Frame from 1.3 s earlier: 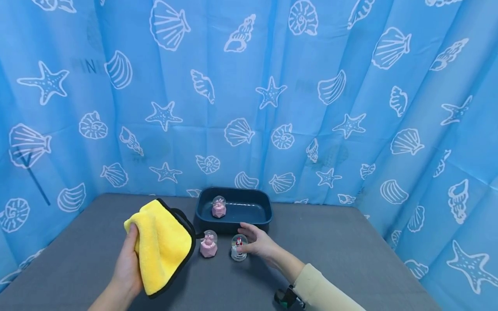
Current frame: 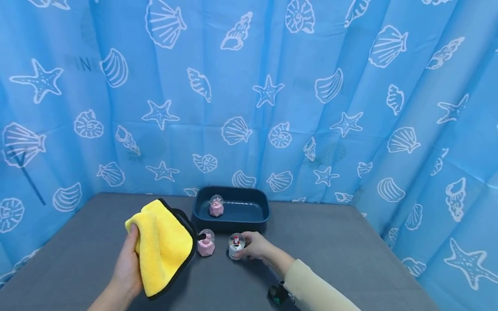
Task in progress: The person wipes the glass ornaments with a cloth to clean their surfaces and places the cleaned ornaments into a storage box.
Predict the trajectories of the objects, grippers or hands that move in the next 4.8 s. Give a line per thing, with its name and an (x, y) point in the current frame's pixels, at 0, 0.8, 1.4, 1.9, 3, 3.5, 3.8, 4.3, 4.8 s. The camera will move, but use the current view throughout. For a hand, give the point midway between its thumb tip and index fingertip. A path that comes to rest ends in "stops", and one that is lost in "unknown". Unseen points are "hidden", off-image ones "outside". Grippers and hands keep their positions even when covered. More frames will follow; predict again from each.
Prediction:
yellow cloth with black trim: (162, 246) (166, 245) (168, 244) (173, 244) (192, 243) (196, 245) (196, 246) (202, 243) (197, 242)
snow globe with white base: (237, 246) (239, 236) (240, 229) (239, 226) (223, 230) (218, 231) (218, 231) (218, 235) (211, 236)
left hand: (148, 222) (152, 221) (155, 220) (160, 219) (185, 216) (189, 219) (193, 221) (207, 224) (196, 222)
right hand: (239, 248) (241, 239) (241, 229) (239, 227) (225, 233) (220, 236) (220, 236) (215, 239) (214, 237)

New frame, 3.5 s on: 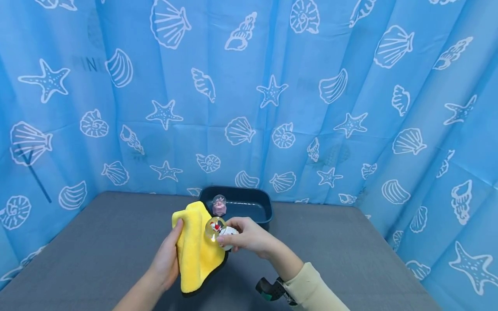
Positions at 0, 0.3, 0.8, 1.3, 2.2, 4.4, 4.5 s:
yellow cloth with black trim: (198, 244) (199, 245) (205, 243) (200, 242) (202, 247) (204, 230) (203, 231)
left hand: (192, 219) (195, 221) (210, 224) (199, 221) (205, 226) (218, 231) (214, 228)
right hand: (223, 236) (223, 236) (217, 239) (217, 237) (220, 245) (229, 225) (228, 226)

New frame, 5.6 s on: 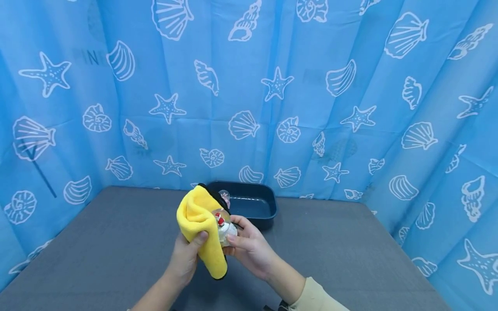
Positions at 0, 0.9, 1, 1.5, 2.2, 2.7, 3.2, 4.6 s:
yellow cloth with black trim: (202, 228) (195, 237) (195, 238) (199, 244) (210, 247) (207, 245) (205, 243) (209, 240)
snow globe with white base: (223, 227) (227, 241) (233, 241) (234, 234) (229, 241) (225, 237) (225, 228) (229, 231)
left hand: (213, 219) (197, 217) (195, 217) (199, 221) (214, 227) (210, 220) (204, 218) (214, 219)

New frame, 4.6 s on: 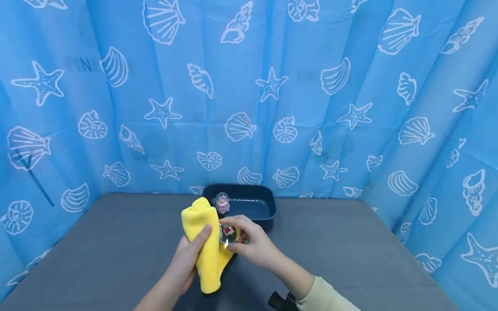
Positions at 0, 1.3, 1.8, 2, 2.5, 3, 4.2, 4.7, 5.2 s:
yellow cloth with black trim: (207, 244) (207, 248) (203, 246) (203, 246) (205, 245) (206, 246) (206, 248) (204, 243) (211, 254)

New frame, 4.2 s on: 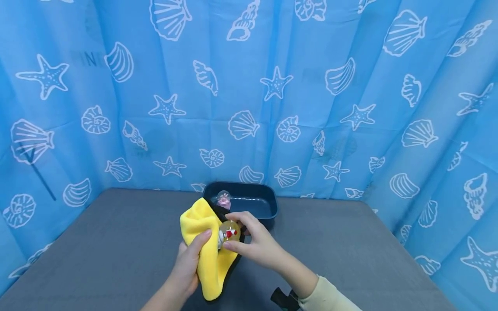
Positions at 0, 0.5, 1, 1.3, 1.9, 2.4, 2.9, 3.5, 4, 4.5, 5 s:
yellow cloth with black trim: (209, 246) (206, 241) (213, 252) (211, 251) (208, 245) (212, 237) (206, 240) (207, 243) (212, 243) (207, 248) (214, 259)
snow globe with white base: (227, 235) (228, 235) (229, 235) (229, 237) (229, 234) (236, 233) (233, 234) (233, 239) (237, 239) (231, 235) (230, 238)
left hand: (215, 228) (210, 222) (216, 224) (219, 229) (208, 222) (225, 225) (214, 223) (216, 226) (222, 228) (208, 224) (208, 227)
right hand: (228, 230) (229, 231) (233, 234) (228, 233) (236, 225) (239, 224) (241, 227) (241, 229) (240, 231) (239, 225) (234, 226)

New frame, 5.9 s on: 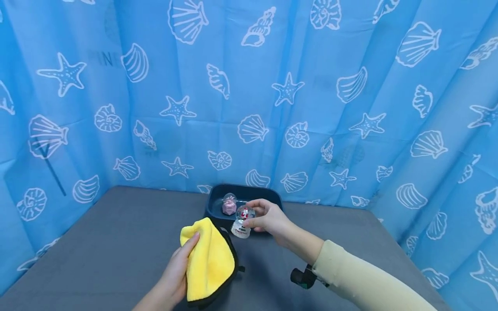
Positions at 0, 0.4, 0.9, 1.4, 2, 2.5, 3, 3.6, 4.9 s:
yellow cloth with black trim: (209, 261) (202, 258) (198, 260) (196, 260) (193, 258) (189, 259) (187, 258) (188, 258) (181, 259)
snow globe with white base: (244, 222) (245, 216) (250, 211) (252, 203) (255, 200) (250, 205) stops
left hand: (207, 233) (199, 231) (196, 233) (194, 233) (192, 231) (189, 233) (187, 232) (187, 232) (178, 232)
right hand: (248, 213) (250, 208) (254, 204) (257, 197) (260, 195) (254, 200) (254, 202) (257, 198) (259, 205)

